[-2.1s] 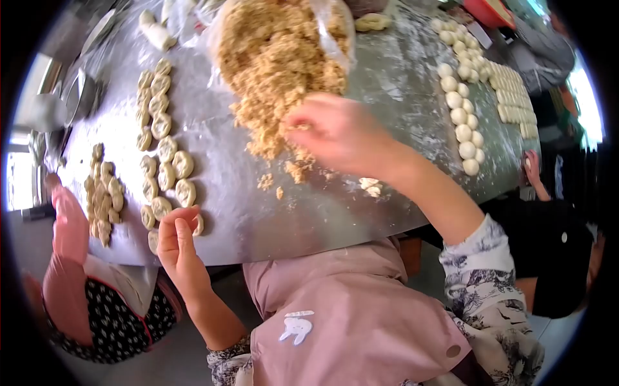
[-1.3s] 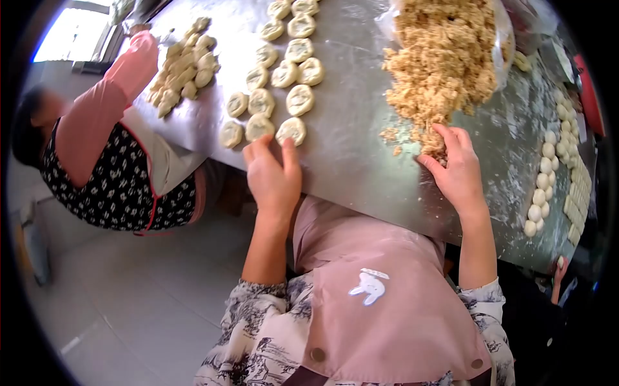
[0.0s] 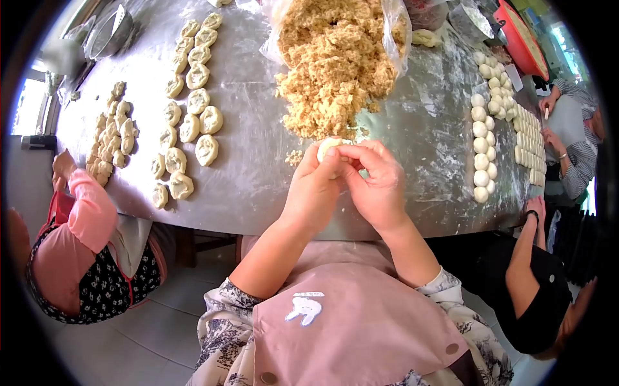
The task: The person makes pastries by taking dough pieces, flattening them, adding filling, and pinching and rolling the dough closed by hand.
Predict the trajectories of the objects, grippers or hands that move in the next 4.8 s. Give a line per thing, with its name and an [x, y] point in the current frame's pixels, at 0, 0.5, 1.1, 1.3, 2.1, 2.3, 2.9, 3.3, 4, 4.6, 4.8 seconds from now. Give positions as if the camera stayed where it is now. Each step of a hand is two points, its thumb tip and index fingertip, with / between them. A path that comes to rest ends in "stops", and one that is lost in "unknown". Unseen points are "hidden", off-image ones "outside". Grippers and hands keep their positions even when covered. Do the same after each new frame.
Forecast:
round dough piece: [332, 151] [325, 158] [330, 160] [337, 168] [356, 166] [358, 171] hidden hidden [346, 214] [322, 191] [317, 154]
left hand: [331, 148]/[342, 138] [322, 146]/[333, 138] [323, 146]/[342, 137] [335, 156]/[348, 145] [347, 167]/[355, 144] [345, 179]/[353, 144] [364, 232]/[374, 174] [371, 201]/[367, 166] [372, 215]/[368, 219] [306, 132]/[315, 178] [267, 119]/[307, 145]
right hand: [340, 162]/[343, 147] [367, 136]/[367, 126] [331, 201]/[346, 134] [322, 196]/[338, 141] [387, 146]/[357, 118] [348, 161]/[332, 146] [356, 159]/[378, 114] [375, 176]/[364, 132] [421, 166]/[425, 162] [381, 172]/[390, 139] [350, 185]/[357, 150]

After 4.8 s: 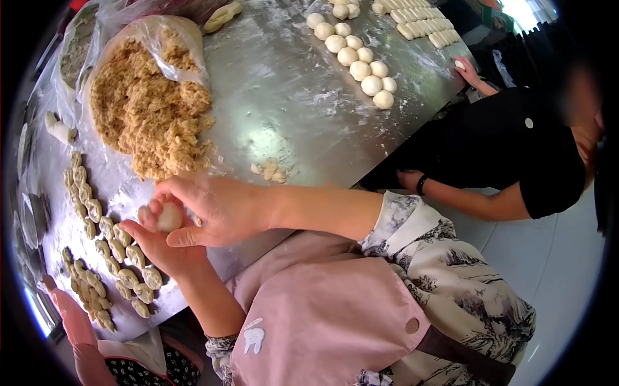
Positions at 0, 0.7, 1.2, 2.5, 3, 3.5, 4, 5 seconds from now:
round dough piece: [168, 217] [251, 171] [404, 98] [396, 101] stops
round dough piece: [152, 278] [152, 278] [152, 278] [152, 278] [152, 278] [157, 270] [173, 240] [179, 214]
pinch of golden filling: hidden hidden hidden hidden hidden [169, 204] [178, 160] hidden
left hand: [119, 227]/[148, 224] [171, 194]/[191, 161] [236, 184]/[242, 173] [152, 297]/[144, 294] [156, 283]/[139, 285] [159, 273]/[149, 277] [155, 239]/[164, 228] [169, 216]/[172, 199]
right hand: [172, 240]/[163, 206] [255, 148]/[240, 169] [402, 85]/[409, 97] [205, 195]/[197, 182] [182, 210]/[173, 204] [172, 206]/[162, 196] [180, 162]/[178, 152] [172, 210]/[154, 189]

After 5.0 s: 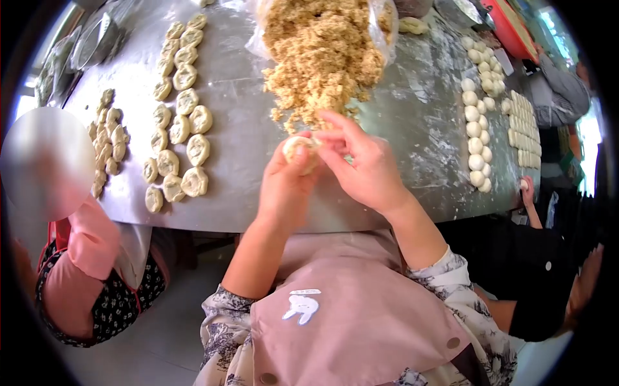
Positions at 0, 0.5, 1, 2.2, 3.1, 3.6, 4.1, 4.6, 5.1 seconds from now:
round dough piece: [299, 151] [310, 166] [321, 149] hidden [328, 148] [329, 161] [453, 114] [497, 99] [486, 95]
left hand: [298, 146]/[305, 133] [306, 157]/[323, 141] [322, 151]/[328, 130] [352, 112]/[361, 105] [276, 118]/[325, 109] [325, 137]/[351, 134] [319, 138]/[348, 139] [320, 146]/[332, 133] [332, 161]/[338, 154]
right hand: [324, 146]/[325, 116] [305, 172]/[307, 150] [333, 130]/[324, 122] [417, 125]/[363, 79] [361, 131]/[324, 148] [360, 137]/[309, 152] [360, 153]/[328, 140] [503, 94]/[499, 100] [478, 81]/[478, 91]

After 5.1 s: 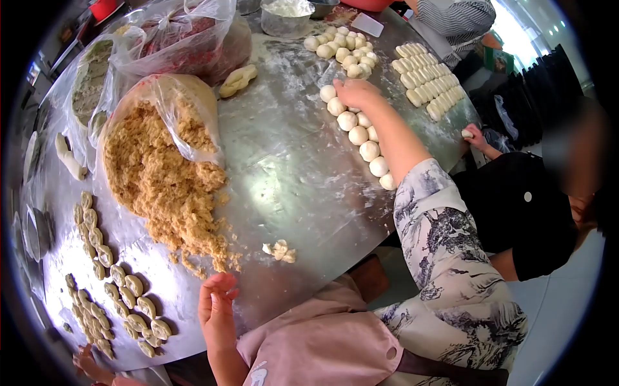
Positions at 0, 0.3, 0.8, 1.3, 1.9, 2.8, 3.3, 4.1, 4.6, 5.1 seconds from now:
round dough piece: [161, 329] [161, 329] [161, 329] [161, 329] [161, 329] [190, 323] [208, 284] [199, 290] [201, 288] [209, 299]
small white dough ball: [363, 91] [363, 91] [376, 81] [370, 81] stops
pinch of golden filling: hidden hidden hidden hidden hidden [201, 284] [200, 278] [190, 291] hidden hidden
left hand: [213, 290]/[220, 276] [204, 294]/[211, 278] [208, 291]/[212, 277] [205, 300]/[208, 284] [166, 345]/[157, 344] [181, 325]/[179, 311] [189, 283]/[197, 270] [188, 287]/[188, 270] [190, 289]/[194, 267] [202, 299]/[198, 276]
right hand: [334, 81]/[344, 88] [368, 71]/[374, 78] [370, 83]/[379, 78] [376, 91]/[389, 77] [254, 273]/[237, 243] [210, 284]/[200, 277] [205, 285]/[197, 273] [197, 288]/[183, 283] [207, 317]/[182, 272] [197, 307]/[188, 292]

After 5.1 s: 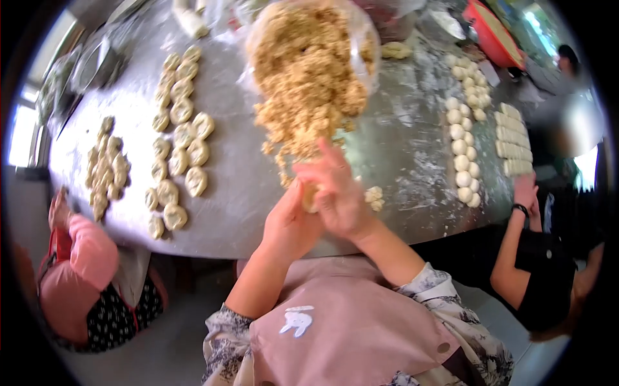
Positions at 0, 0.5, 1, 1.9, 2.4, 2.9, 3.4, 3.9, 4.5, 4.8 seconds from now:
round dough piece: [309, 196] [315, 176] hidden hidden [326, 234] [314, 240] [301, 197] [309, 207] [451, 114] [446, 102]
left hand: [311, 190]/[319, 167] [306, 187]/[309, 163] [275, 227]/[292, 153] [339, 206]/[331, 183] [332, 237]/[327, 236] [286, 197]/[305, 230] [287, 191]/[300, 166] [267, 166]/[295, 197] [285, 183]/[301, 168] [294, 199]/[303, 190]
right hand: [311, 192]/[305, 174] [347, 158]/[327, 132] [324, 179]/[316, 176] [311, 211]/[313, 165] [339, 224]/[338, 222] [365, 208]/[366, 197] [363, 209]/[362, 195] [325, 216]/[330, 175] [446, 117]/[457, 107] [446, 106]/[449, 95]

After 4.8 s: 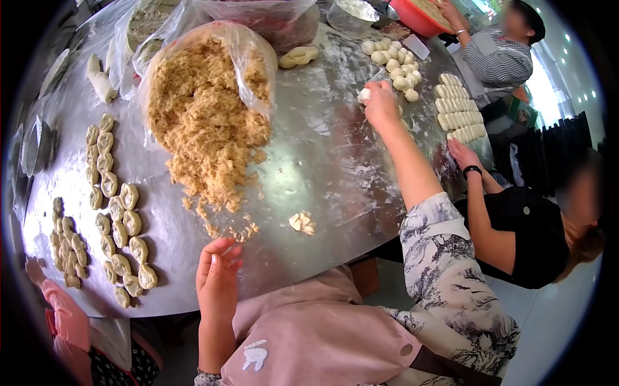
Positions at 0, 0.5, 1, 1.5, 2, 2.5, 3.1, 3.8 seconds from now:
round dough piece: [123, 297] [123, 297] [119, 291] [119, 308] [192, 264] [217, 252] [218, 236] [221, 236]
left hand: [212, 254]/[222, 240] [221, 263]/[231, 251] [121, 293]/[108, 297] [109, 303]/[107, 293] [180, 260]/[188, 243] [209, 247]/[214, 231] [214, 230]/[221, 213] [211, 234]/[221, 213]
right hand: [367, 99]/[367, 87] [365, 104]/[364, 91] [243, 231]/[229, 201] [234, 224]/[236, 199] [242, 219]/[244, 218] [238, 209]/[233, 202] [228, 235]/[218, 218] [231, 257]/[225, 207]

